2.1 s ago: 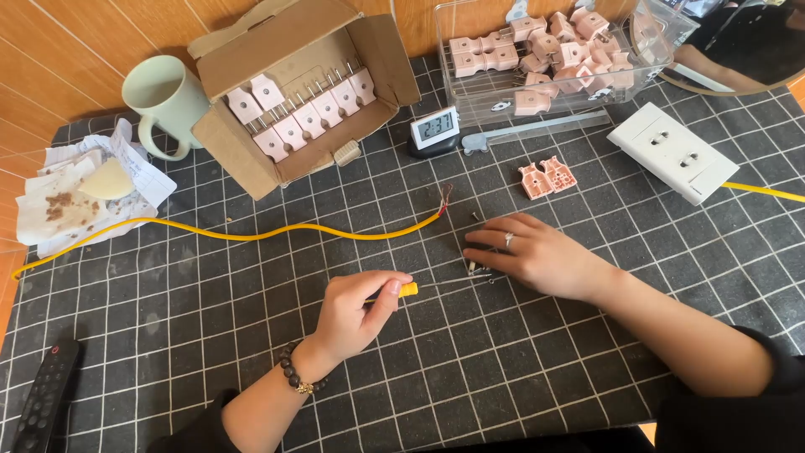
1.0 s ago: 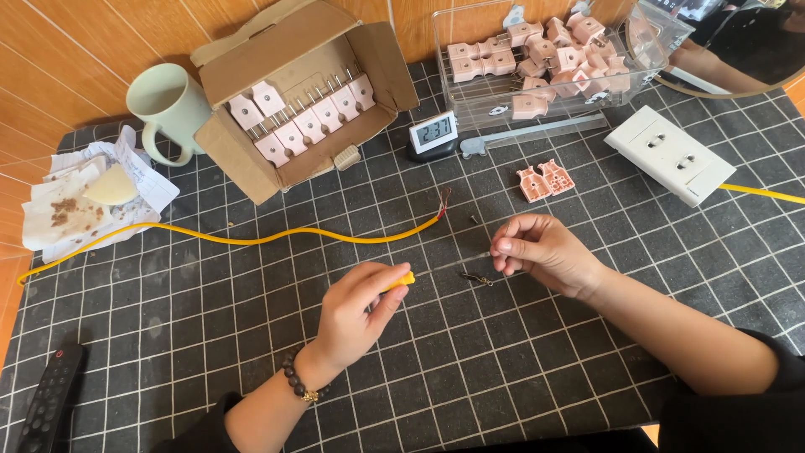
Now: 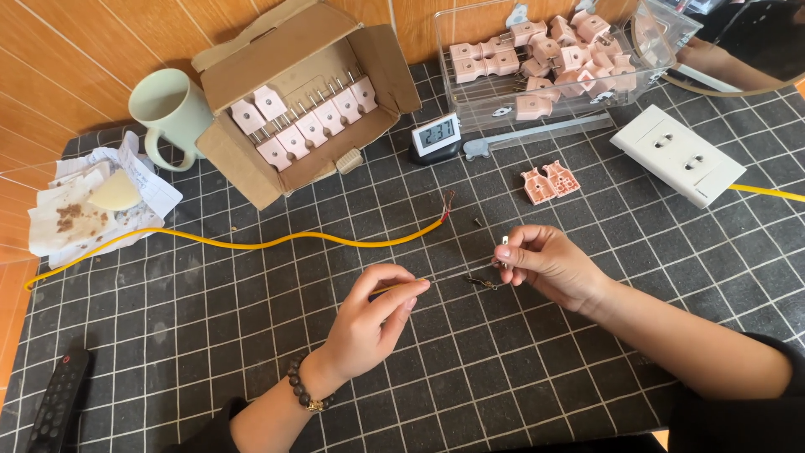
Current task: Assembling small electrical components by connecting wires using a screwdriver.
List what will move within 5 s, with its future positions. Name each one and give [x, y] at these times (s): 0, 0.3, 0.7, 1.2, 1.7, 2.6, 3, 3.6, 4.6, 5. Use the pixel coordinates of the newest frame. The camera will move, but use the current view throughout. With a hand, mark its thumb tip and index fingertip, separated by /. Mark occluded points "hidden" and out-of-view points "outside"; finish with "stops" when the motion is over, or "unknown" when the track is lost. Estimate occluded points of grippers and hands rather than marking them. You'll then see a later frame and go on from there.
yellow and blue screwdriver: [416, 282] [419, 283] [420, 285] [418, 281] [417, 287] [425, 316] [407, 283] stops
left hand: [410, 297]/[426, 285] [410, 300]/[426, 284] [416, 297]/[428, 271] [408, 281]/[422, 267] [399, 282]/[418, 279] [432, 328]/[444, 314] [418, 298]/[417, 275] [408, 287]/[419, 272] [412, 293]/[418, 266] [411, 289]/[413, 259]
right hand: [500, 253]/[510, 257] [499, 253]/[509, 257] [494, 255]/[503, 260] [491, 259]/[500, 264] [490, 258]/[498, 261] [502, 243]/[502, 249] [501, 245]/[493, 241] [495, 249]/[488, 250] stops

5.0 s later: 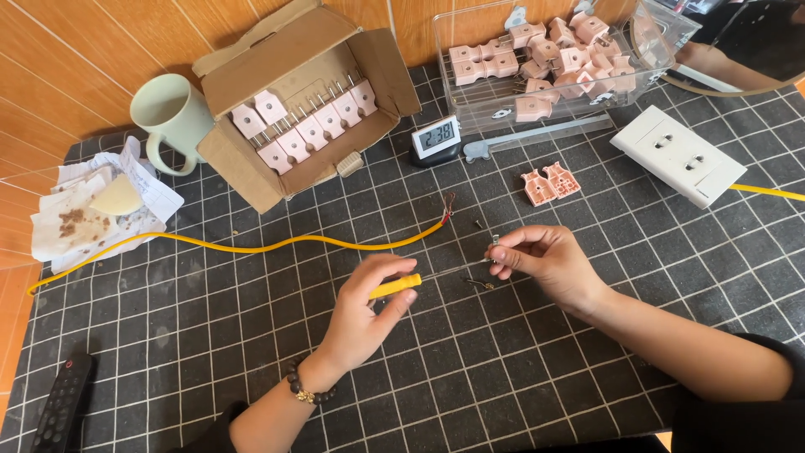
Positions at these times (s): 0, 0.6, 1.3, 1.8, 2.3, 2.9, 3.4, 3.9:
metal plug pin: [493, 247] [489, 250] [493, 244] [493, 246] [505, 238] [506, 219] stops
metal plug pin: [479, 282] [479, 282] [479, 282] [479, 282] [479, 282] [481, 267] [483, 254] [496, 244]
left hand: [411, 291]/[413, 262] [393, 280]/[412, 277] [411, 289]/[415, 269] [415, 294]/[422, 277] [396, 275]/[404, 267] [394, 277]/[403, 270] [391, 276]/[401, 271] [399, 287]/[405, 273]
right hand: [494, 254]/[493, 250] [491, 261]/[488, 257] [493, 255]/[494, 243] [492, 254]/[493, 247] [501, 249]/[504, 235] [482, 295]/[484, 285] [493, 264]/[486, 253] [508, 252]/[500, 237]

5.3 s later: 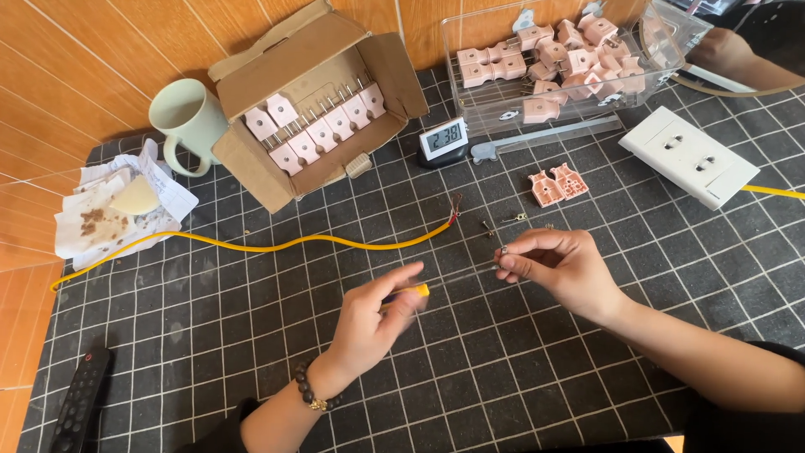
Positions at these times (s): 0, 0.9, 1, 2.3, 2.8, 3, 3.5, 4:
yellow and blue screwdriver: [421, 289] [416, 281] [415, 288] [418, 283] [415, 283] [417, 281] [417, 281] [408, 278]
left hand: [415, 299]/[419, 266] [410, 283]/[418, 263] [397, 276]/[416, 272] [420, 293]/[422, 268] [421, 296]/[421, 270] [411, 286]/[418, 272] [419, 289]/[419, 269] [394, 274]/[405, 267]

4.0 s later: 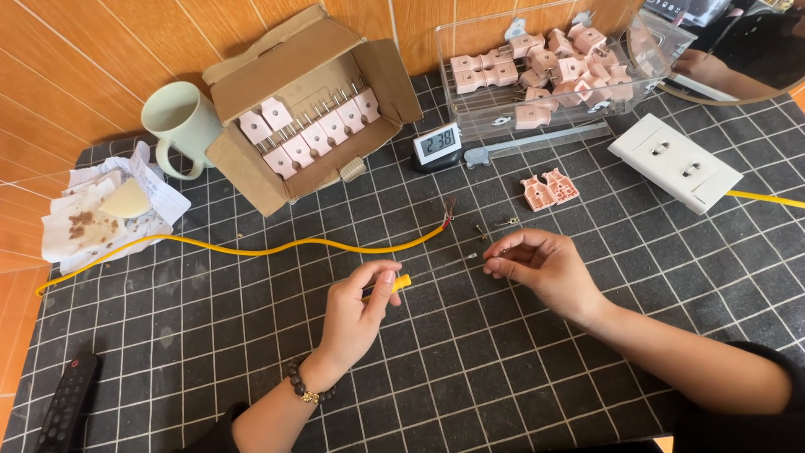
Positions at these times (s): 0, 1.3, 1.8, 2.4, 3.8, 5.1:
yellow and blue screwdriver: [402, 282] hidden hidden [386, 283] stops
metal plug pin: [491, 262] [505, 228] stops
tiny terminal screw: [472, 255] [499, 268] stops
left hand: [388, 277]/[400, 270] [449, 235]/[464, 210] [449, 224]/[461, 203] [460, 282]/[470, 274] [457, 284]/[451, 261] [453, 307]/[460, 301]
right hand: [489, 267]/[493, 255] [506, 233]/[503, 233] stops

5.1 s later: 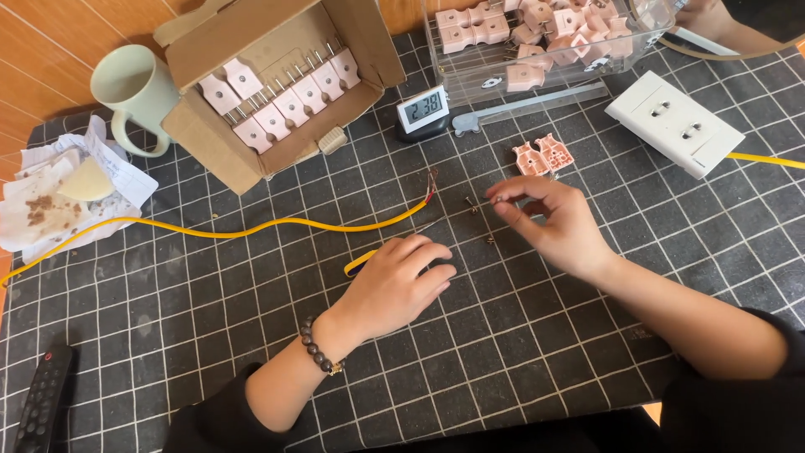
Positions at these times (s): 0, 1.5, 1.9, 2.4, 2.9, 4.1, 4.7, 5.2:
yellow and blue screwdriver: [362, 260] [362, 260] [362, 260] [362, 260] [362, 260] [362, 260] [383, 249] [387, 211]
metal plug pin: [498, 201] [482, 262] [472, 251] [474, 261] [471, 263] [474, 262] [500, 222] [496, 213]
tiny terminal screw: [491, 239] hidden hidden hidden [457, 267] hidden hidden hidden
left hand: [442, 280]/[449, 274] [460, 275]/[457, 263] [452, 265]/[459, 255] [458, 270]/[462, 263] [452, 276]/[458, 261] [460, 278]/[466, 275] [371, 274]/[378, 230] [379, 221]/[382, 204]
right hand: [495, 208]/[494, 199] [482, 259]/[474, 265] [475, 252]/[466, 248] [472, 267]/[469, 260] [472, 271]/[468, 262] [473, 265]/[467, 257] [503, 223]/[496, 216] [497, 217]/[494, 209]

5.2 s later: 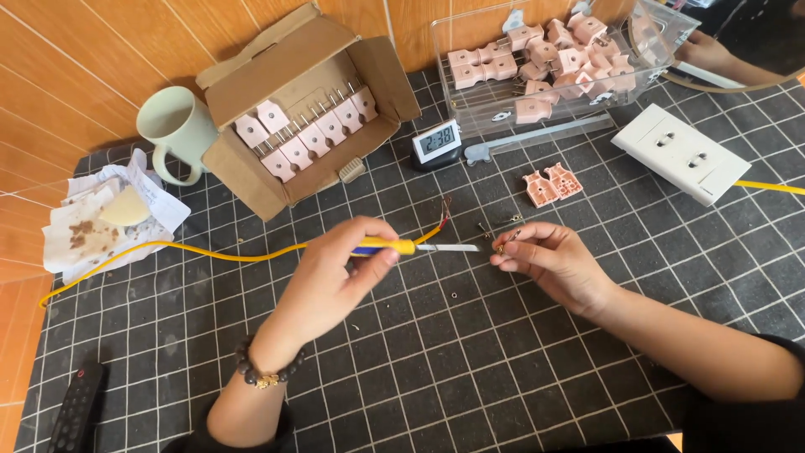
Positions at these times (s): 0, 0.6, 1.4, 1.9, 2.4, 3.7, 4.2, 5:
yellow and blue screwdriver: [402, 247] [408, 262] [415, 263] [421, 267] [425, 277] stops
yellow cable with stripped wire ends: [253, 258] [253, 258] [253, 258] [253, 258] [247, 260] [260, 276] [259, 283] [265, 303]
metal plug pin: [506, 243] [503, 254] [501, 252] [511, 227] [512, 225] [499, 256] [502, 263] [499, 256]
left hand: [393, 253]/[396, 236] [401, 254]/[404, 255] [405, 268]/[420, 253] [421, 278]/[425, 262] [405, 252]/[405, 246] [415, 300]/[436, 292] [412, 305]/[436, 299] [414, 290]/[422, 273]
right hand: [506, 247]/[503, 239] [503, 258]/[502, 251] [504, 258]/[506, 251] [514, 232]/[514, 227] [519, 228]/[516, 222] [502, 255]/[496, 250] [504, 262]/[498, 254] [499, 251]/[492, 251]

